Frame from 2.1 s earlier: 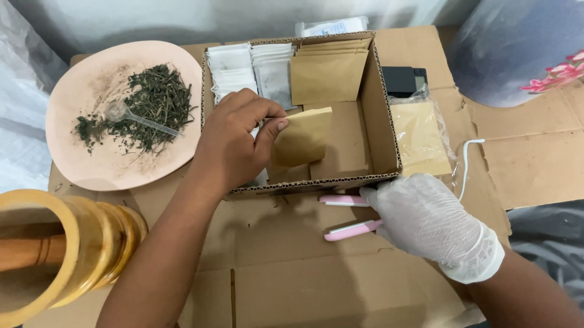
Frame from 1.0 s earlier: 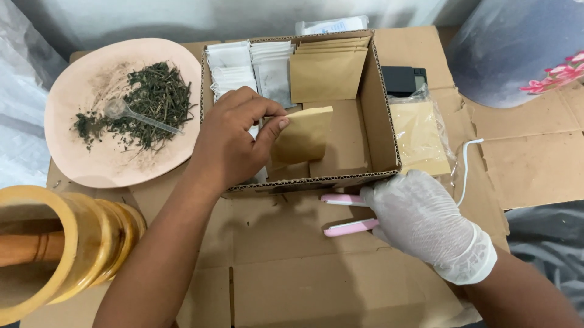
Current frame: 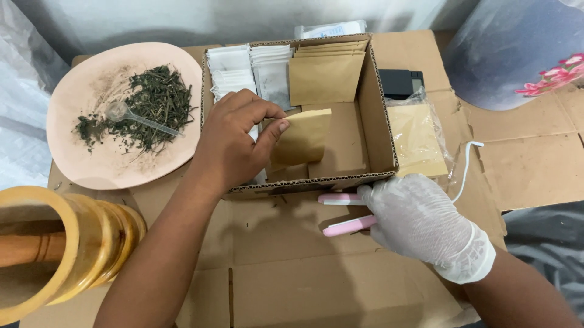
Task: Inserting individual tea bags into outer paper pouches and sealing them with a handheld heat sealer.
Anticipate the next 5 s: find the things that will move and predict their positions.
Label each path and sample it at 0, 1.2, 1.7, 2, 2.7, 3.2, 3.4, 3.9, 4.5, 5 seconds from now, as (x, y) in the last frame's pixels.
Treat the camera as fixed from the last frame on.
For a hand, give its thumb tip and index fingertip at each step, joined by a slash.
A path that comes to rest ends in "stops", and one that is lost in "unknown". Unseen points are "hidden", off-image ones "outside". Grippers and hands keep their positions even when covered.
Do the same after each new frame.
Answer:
pink handheld heat sealer: (364, 212) (367, 214) (379, 219) (415, 198) (352, 115) (342, 117) stops
left hand: (283, 123)/(282, 121) (283, 121)/(283, 122) (285, 123)/(281, 123) (286, 123)/(283, 122) (282, 130)/(284, 122) (285, 129)/(287, 120) (285, 128)/(286, 118) (284, 126)/(287, 120) (291, 133)/(287, 116) (285, 134)/(281, 116)
right hand: (380, 222)/(385, 211) (381, 228)/(378, 211) (396, 228)/(393, 219) (442, 208)/(376, 194) (342, 135)/(336, 108) (328, 134)/(328, 101) (336, 131)/(328, 100) (336, 129)/(331, 107) (342, 129)/(337, 109) (340, 129)/(334, 111)

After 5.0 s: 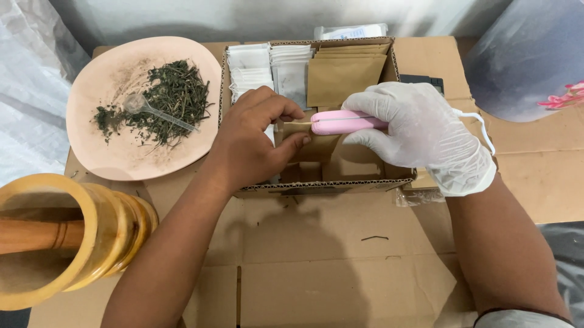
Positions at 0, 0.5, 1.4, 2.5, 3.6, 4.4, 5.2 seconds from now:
left hand: (303, 136)/(300, 118) (304, 131)/(297, 127) (303, 132)/(296, 123) (300, 130)/(294, 120) (301, 129)/(294, 119) (301, 130)/(295, 122) (294, 128)/(294, 125)
right hand: (358, 134)/(353, 115) (347, 138)/(352, 117) (350, 133)/(356, 116) (346, 136)/(353, 114) stops

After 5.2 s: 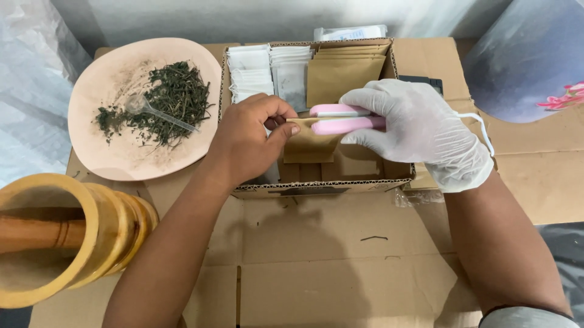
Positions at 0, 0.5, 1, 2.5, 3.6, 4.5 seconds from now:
pink handheld heat sealer: (359, 118) (353, 112) (350, 116) (342, 121) stops
left hand: (294, 128)/(294, 125) (299, 129)/(295, 124) (298, 130)/(297, 124) (314, 137)/(299, 121) stops
right hand: (345, 139)/(348, 108) (344, 133)/(335, 94) (342, 134)/(334, 103) (325, 130)/(338, 115) stops

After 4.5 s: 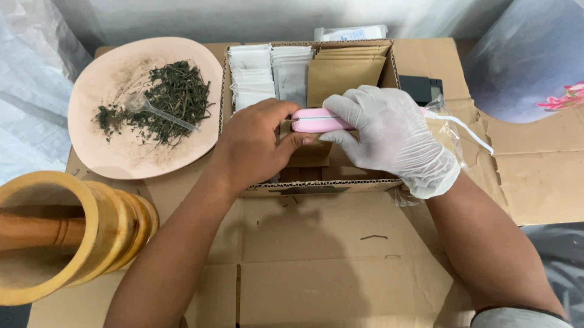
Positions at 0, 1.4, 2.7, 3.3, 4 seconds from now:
left hand: (315, 136)/(302, 118) (296, 142)/(301, 118) (313, 142)/(300, 127) stops

